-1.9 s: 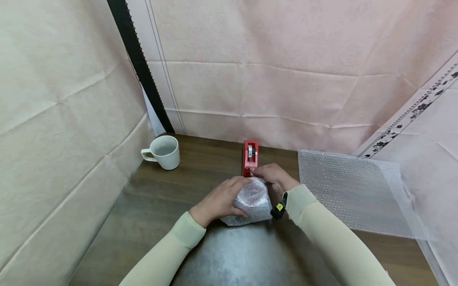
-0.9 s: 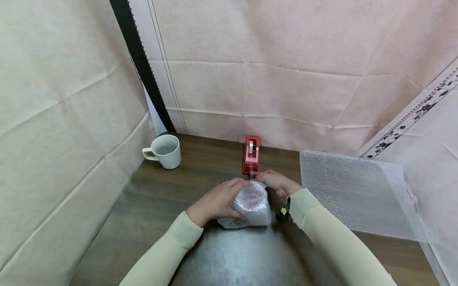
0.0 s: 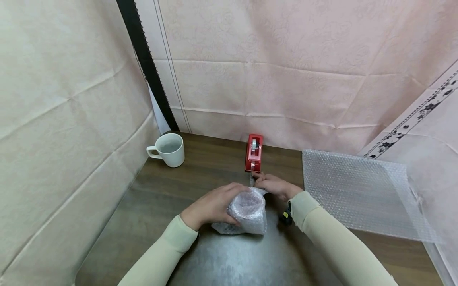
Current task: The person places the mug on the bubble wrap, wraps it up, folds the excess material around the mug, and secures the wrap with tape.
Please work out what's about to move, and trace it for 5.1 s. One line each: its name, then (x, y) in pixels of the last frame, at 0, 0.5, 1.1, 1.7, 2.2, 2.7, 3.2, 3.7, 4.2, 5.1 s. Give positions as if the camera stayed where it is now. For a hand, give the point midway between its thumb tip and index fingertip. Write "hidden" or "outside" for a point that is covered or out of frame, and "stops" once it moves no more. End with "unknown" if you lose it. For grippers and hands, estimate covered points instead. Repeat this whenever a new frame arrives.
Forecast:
left hand: (244, 208) (242, 213) (241, 214) (242, 213) (242, 214) (240, 167) (247, 166) stops
right hand: (252, 187) (250, 188) (251, 190) (253, 189) (253, 192) (253, 193) (253, 194) (254, 195) (254, 198) (261, 194)

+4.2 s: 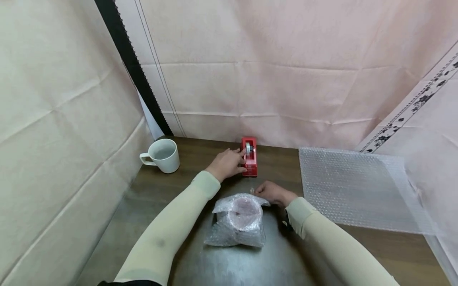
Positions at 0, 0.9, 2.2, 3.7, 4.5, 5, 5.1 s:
bubble-wrapped pink mug: (239, 220) (239, 220) (250, 214) (253, 184) stops
red tape dispenser: (249, 156) (250, 156) (240, 153) stops
strip of clear tape: (251, 185) (254, 186) (256, 182) (252, 189) (249, 190) (254, 194) (254, 194)
left hand: (245, 168) (246, 165) (245, 208) (247, 182) stops
right hand: (252, 200) (260, 196) (257, 187) (252, 190) (250, 189) (253, 198) (253, 200)

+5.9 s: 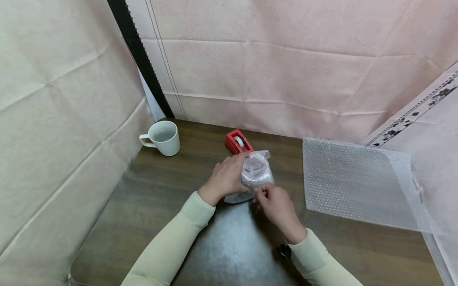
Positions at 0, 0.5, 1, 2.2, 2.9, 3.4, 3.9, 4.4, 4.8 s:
bubble-wrapped pink mug: (255, 175) (255, 176) (256, 178) (234, 186) (233, 196) (236, 201) (235, 203) (237, 201) (237, 200)
left hand: (249, 173) (250, 173) (254, 172) (232, 180) (231, 193) (233, 200) (232, 202) (234, 200) (234, 198)
right hand: (254, 194) (262, 192) (267, 149) (238, 152) (244, 142) (247, 140) (243, 151) (237, 159) (238, 160)

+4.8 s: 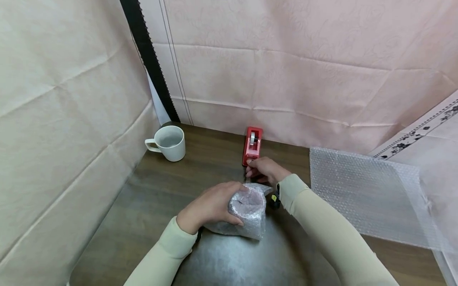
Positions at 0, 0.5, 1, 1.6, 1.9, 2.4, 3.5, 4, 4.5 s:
bubble-wrapped pink mug: (246, 210) (246, 209) (247, 211) (248, 218) (248, 218) (247, 219) (239, 212) (237, 209) (238, 198)
strip of clear tape: (248, 174) (248, 174) (247, 175) (254, 184) (255, 184) (254, 189) (257, 179) (267, 183) (264, 191)
left hand: (243, 208) (243, 207) (243, 210) (245, 211) (243, 211) (243, 213) (237, 208) (236, 205) (234, 193)
right hand: (245, 167) (245, 168) (245, 172) (253, 179) (253, 178) (255, 186) (262, 178) (268, 182) (263, 193)

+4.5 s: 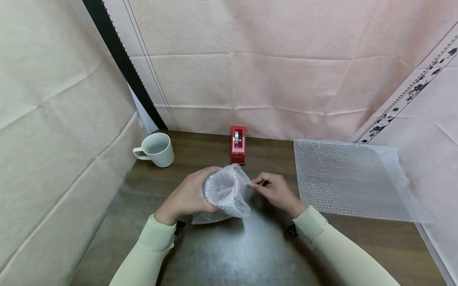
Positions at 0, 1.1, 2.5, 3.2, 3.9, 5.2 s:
bubble-wrapped pink mug: (225, 193) (239, 184) (232, 187) (233, 186) (233, 185) (211, 184)
left hand: (221, 189) (234, 179) (229, 180) (213, 176) (226, 183) (203, 179)
right hand: (250, 187) (252, 188) (235, 185) (245, 178) (243, 184) (247, 189)

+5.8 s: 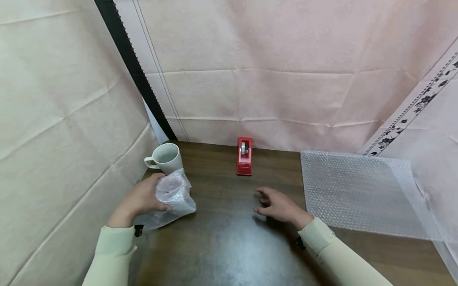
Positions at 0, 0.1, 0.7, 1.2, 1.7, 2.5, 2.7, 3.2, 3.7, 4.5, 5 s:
bubble-wrapped pink mug: (172, 199) (166, 200) (154, 200) (146, 200) stops
flat bubble wrap sheet: (360, 195) (360, 195) (360, 195) (360, 195) (359, 193) (323, 221) (310, 227) (281, 232) (265, 231) stops
left hand: (166, 193) (160, 194) (150, 186) (232, 194) (259, 204) (262, 204) (262, 207) (239, 214) (223, 213) (185, 168) (161, 151)
right hand: (253, 199) (254, 200) (256, 199) (303, 186) (321, 198) (286, 230) (276, 235) (299, 215) (297, 217) (294, 211) (293, 214)

